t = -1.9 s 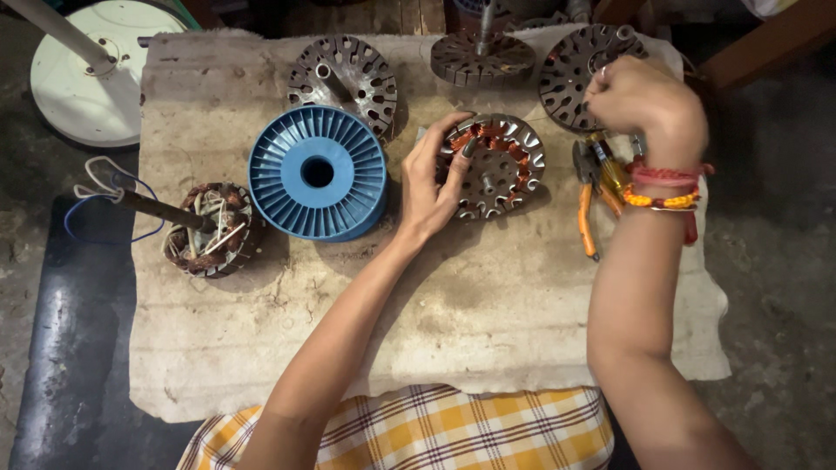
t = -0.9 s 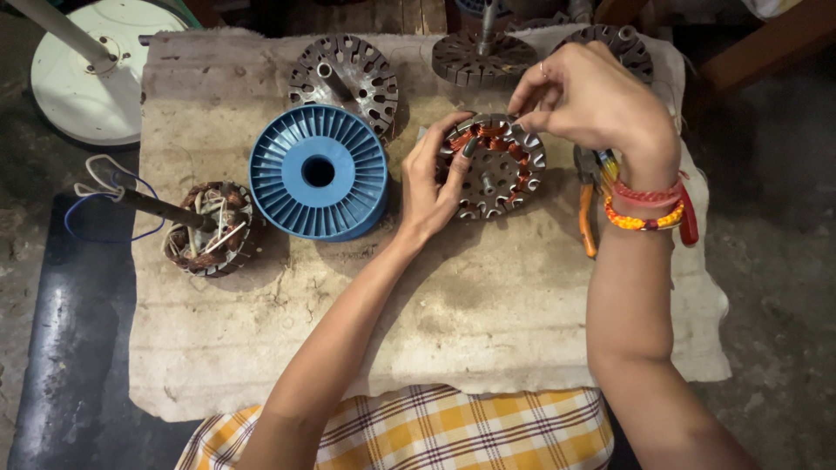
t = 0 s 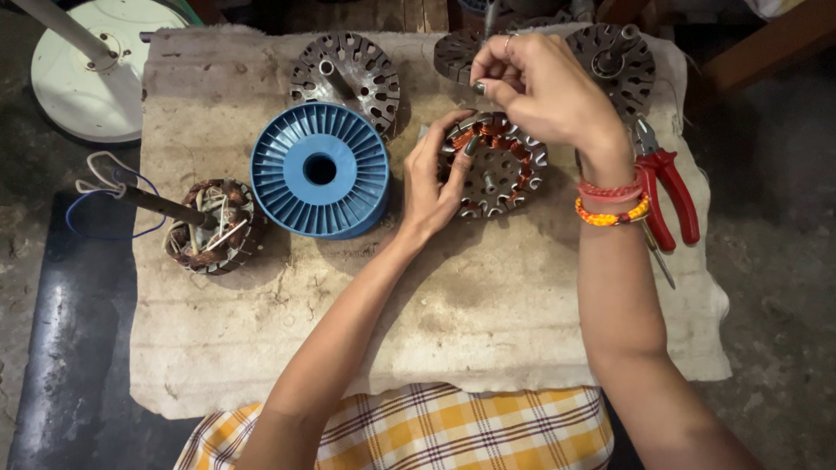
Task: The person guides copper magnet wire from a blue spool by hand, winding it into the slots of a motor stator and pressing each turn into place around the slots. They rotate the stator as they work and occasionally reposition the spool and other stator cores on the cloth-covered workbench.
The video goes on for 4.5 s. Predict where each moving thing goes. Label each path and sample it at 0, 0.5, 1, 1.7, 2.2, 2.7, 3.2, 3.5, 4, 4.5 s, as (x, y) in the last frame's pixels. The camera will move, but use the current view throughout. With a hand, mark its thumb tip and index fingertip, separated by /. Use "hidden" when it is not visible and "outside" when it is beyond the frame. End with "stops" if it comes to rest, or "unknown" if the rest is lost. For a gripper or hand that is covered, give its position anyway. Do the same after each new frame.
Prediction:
thin copper wire: (477, 94) (500, 97) (562, 103) (536, 102) (514, 122) (507, 114) (490, 107) (487, 107) (470, 101) (489, 106)
right hand: (494, 86)/(480, 83) (515, 92)/(504, 86) (586, 103)/(573, 96) (548, 103)/(536, 67) (529, 120)/(516, 102) (521, 109)/(511, 96) (502, 95)/(495, 81) (498, 95)/(494, 84) (482, 89)/(479, 83) (503, 99)/(497, 92)

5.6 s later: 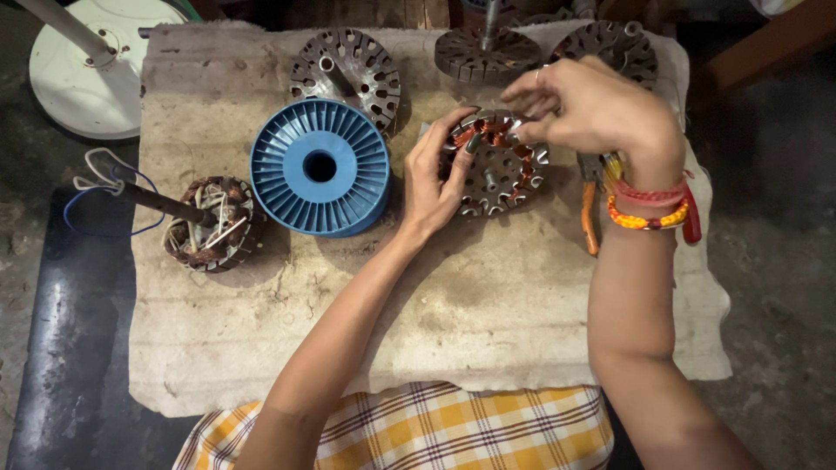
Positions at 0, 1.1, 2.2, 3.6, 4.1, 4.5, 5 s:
thin copper wire: (513, 129) (520, 101) (527, 95) (518, 110) (497, 95) (489, 92) (488, 91)
right hand: (519, 131)/(507, 92) (533, 90)/(530, 81) (548, 93)/(539, 87) (534, 104)/(525, 90) (514, 84)/(509, 79) (503, 83)/(500, 74) (510, 77)/(499, 69)

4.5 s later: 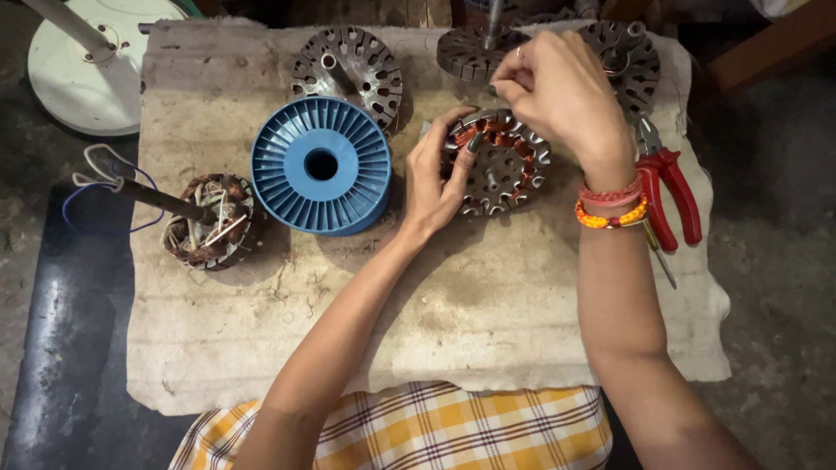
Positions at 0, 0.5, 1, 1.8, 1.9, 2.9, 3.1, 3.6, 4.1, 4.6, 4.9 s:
thin copper wire: (491, 94) (490, 93) (513, 100) (597, 93) (575, 82) (515, 110) (515, 88) (490, 86) (472, 108) (468, 116) (466, 130)
right hand: (505, 85)/(502, 76) (512, 79)/(501, 70) (529, 95)/(523, 86) (608, 80)/(617, 58) (578, 78)/(583, 41) (529, 99)/(523, 93) (525, 81)/(521, 75) (494, 83)/(495, 74) (486, 101)/(477, 92) (475, 108)/(475, 96) (483, 125)/(474, 116)

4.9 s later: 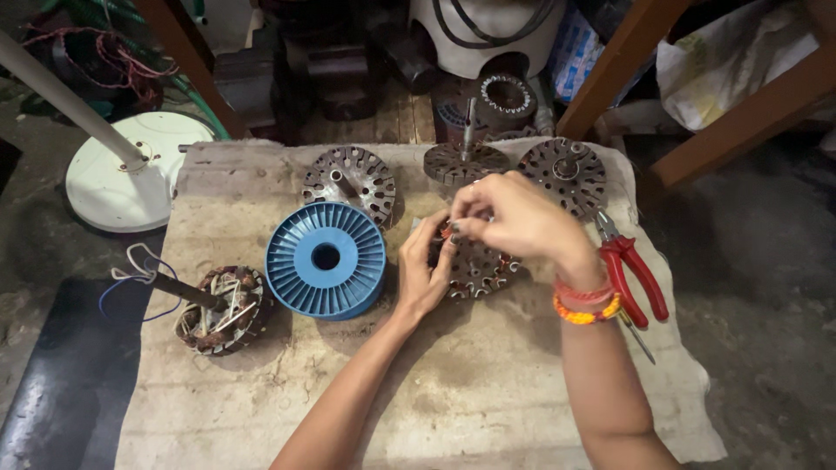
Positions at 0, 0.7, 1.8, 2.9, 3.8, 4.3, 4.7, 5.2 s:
thin copper wire: (451, 227) (522, 206) (495, 209) (480, 196) (552, 192) (493, 218) (495, 211) (490, 210)
right hand: (465, 223)/(457, 216) (532, 202)/(528, 198) (502, 203)/(499, 193) (492, 194)/(488, 190) (564, 192)/(556, 168) (501, 220)/(493, 195) (505, 210)/(499, 196) (503, 205)/(497, 201)

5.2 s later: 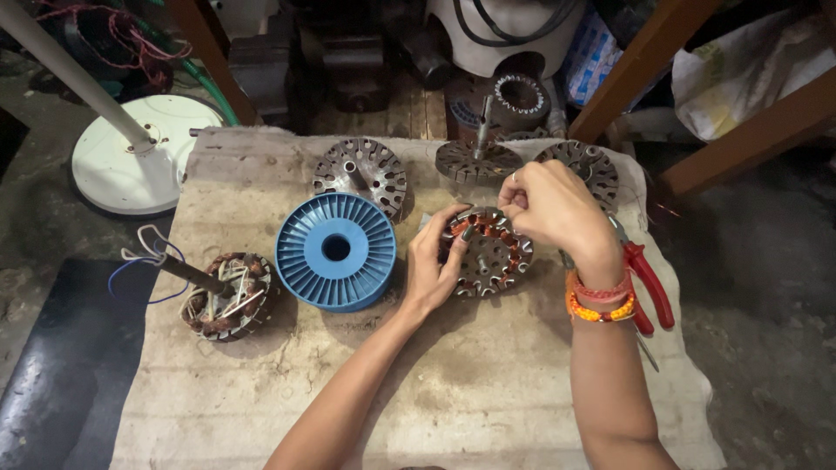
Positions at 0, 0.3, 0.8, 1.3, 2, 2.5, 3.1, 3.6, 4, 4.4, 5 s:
thin copper wire: (500, 211) (498, 206) (479, 198) (466, 202) (566, 180) (527, 188) (503, 210) (489, 185) (482, 189) (522, 189) (548, 197)
right hand: (514, 207)/(507, 202) (511, 202)/(505, 198) (491, 193)/(487, 186) (475, 199)/(471, 190) (578, 180)/(573, 171) (533, 186)/(524, 154) (513, 205)/(509, 196) (498, 182)/(495, 176) (488, 186)/(487, 177) (535, 189)/(526, 183) (559, 197)/(556, 178)

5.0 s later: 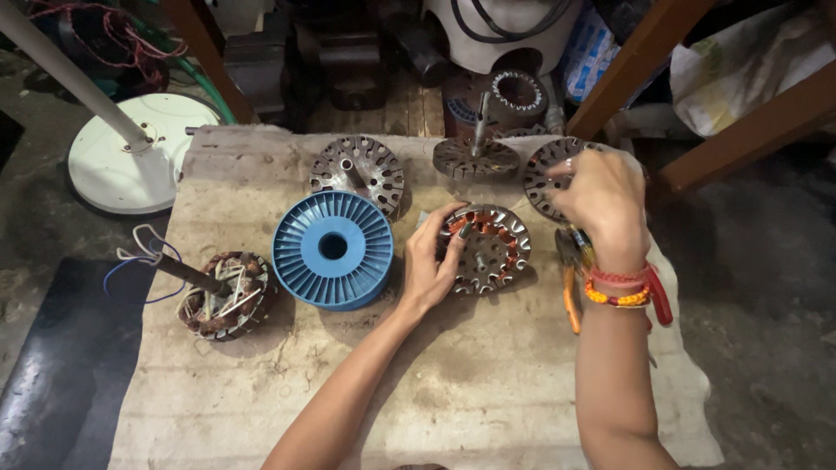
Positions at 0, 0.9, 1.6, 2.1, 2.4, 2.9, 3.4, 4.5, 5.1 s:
thin copper wire: (547, 195) (497, 206) (500, 200) (484, 194) (467, 196) (551, 202) (524, 188) (492, 182) (478, 189)
right hand: (559, 194)/(555, 175) (507, 202)/(501, 192) (509, 194)/(502, 184) (493, 191)/(493, 182) (479, 192)/(478, 185) (568, 200)/(563, 203) (536, 198)/(526, 170) (502, 177)/(495, 168) (486, 184)/(486, 176)

